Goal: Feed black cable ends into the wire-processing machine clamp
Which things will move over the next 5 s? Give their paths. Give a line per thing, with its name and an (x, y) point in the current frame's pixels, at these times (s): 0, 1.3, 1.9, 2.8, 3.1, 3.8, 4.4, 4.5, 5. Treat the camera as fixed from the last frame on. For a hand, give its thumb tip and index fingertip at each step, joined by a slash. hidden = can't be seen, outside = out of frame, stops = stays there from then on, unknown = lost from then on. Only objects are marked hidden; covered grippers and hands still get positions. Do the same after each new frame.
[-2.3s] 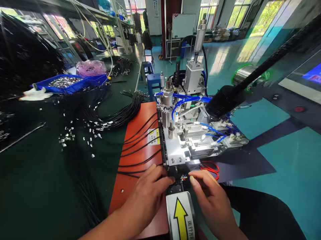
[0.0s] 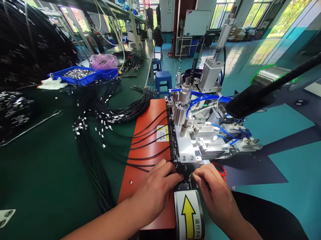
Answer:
right hand: (198, 175)/(195, 183) (196, 174)/(195, 180) (194, 172)/(193, 182) (199, 172)/(196, 183) (194, 178)/(194, 188) (197, 174)/(192, 174) (196, 175)/(193, 180) (195, 174)/(193, 180) (196, 171)/(197, 184)

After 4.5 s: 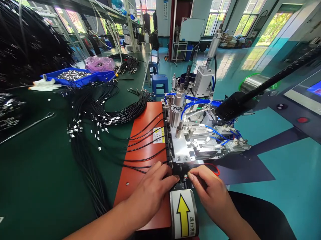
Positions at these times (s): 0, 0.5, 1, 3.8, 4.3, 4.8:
black cable with stripped end: (136, 170) (136, 171) (133, 172) (128, 189) stops
bundle of black cables: (91, 176) (91, 176) (91, 176) (106, 186) (95, 194) (94, 189)
left hand: (170, 183)/(180, 180) (170, 183)/(180, 181) (169, 183)/(177, 181) (89, 141)/(83, 140) (84, 140)/(81, 137) (79, 145)/(76, 144)

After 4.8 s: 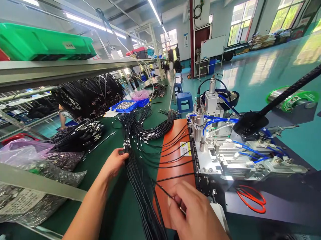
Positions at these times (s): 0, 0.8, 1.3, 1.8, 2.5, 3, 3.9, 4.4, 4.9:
black cable with stripped end: hidden hidden hidden hidden (154, 175) (164, 179) (172, 179) (175, 181) (177, 182)
bundle of black cables: (138, 187) (139, 184) (139, 184) (140, 194) (139, 177) stops
left hand: (131, 152)/(129, 151) (119, 209)/(145, 208) (137, 176)/(148, 177) (138, 176)/(142, 183) (145, 160)/(148, 160) (143, 177)/(160, 166) (161, 175)/(170, 172) (159, 170)/(170, 167) (161, 196)/(164, 198)

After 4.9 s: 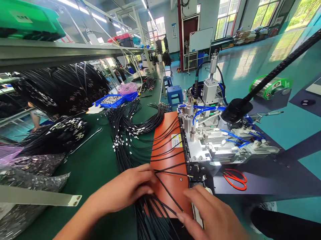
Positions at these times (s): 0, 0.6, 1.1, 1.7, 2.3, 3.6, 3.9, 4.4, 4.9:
black cable with stripped end: (168, 173) (177, 167) (182, 180) (194, 183) (195, 180) (195, 181) (194, 182) (195, 181) (197, 180)
left hand: (152, 190)/(155, 191) (175, 185)/(178, 184) (181, 185)/(187, 182) (196, 187)/(201, 189) (194, 183)/(194, 191) (194, 184)/(191, 193) (195, 185)/(195, 188) (193, 184)/(192, 190) (194, 184)/(192, 191)
right hand: (184, 214)/(180, 205) (188, 173)/(181, 171) (195, 189)/(188, 186) unknown

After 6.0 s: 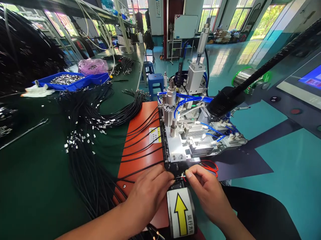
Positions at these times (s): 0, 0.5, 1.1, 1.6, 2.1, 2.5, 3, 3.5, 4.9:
left hand: (171, 181)/(174, 182) (170, 179)/(174, 183) (169, 180)/(173, 183) (170, 183)/(174, 185) (170, 187)/(178, 181) (170, 187)/(178, 180) (169, 190)/(184, 177) (169, 188)/(184, 177) (167, 187)/(184, 177)
right hand: (187, 170)/(187, 181) (187, 169)/(187, 180) (186, 170)/(187, 180) (187, 170)/(188, 180) (188, 171)/(187, 179) (185, 178)/(185, 187) (187, 176)/(188, 185) (190, 174)/(184, 174) (186, 169)/(187, 181)

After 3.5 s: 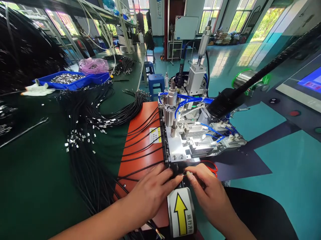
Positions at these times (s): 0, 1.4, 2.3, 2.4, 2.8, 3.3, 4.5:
black cable with stripped end: (178, 177) (179, 174) (172, 178) (173, 179) (144, 167) stops
black cable with stripped end: hidden hidden (154, 220) (153, 219) (156, 207) (162, 193) (180, 179)
left hand: (168, 188)/(184, 177) (166, 187)/(183, 177) (159, 194)/(171, 179) (158, 195)/(171, 179) (157, 189)/(169, 179) (157, 194)/(168, 192) (179, 184)/(178, 188)
right hand: (189, 174)/(184, 174) (186, 169)/(187, 181) (177, 196)/(177, 196) (163, 223)/(166, 219) (161, 208)/(161, 213) (168, 197)/(166, 202) (193, 192)/(193, 178)

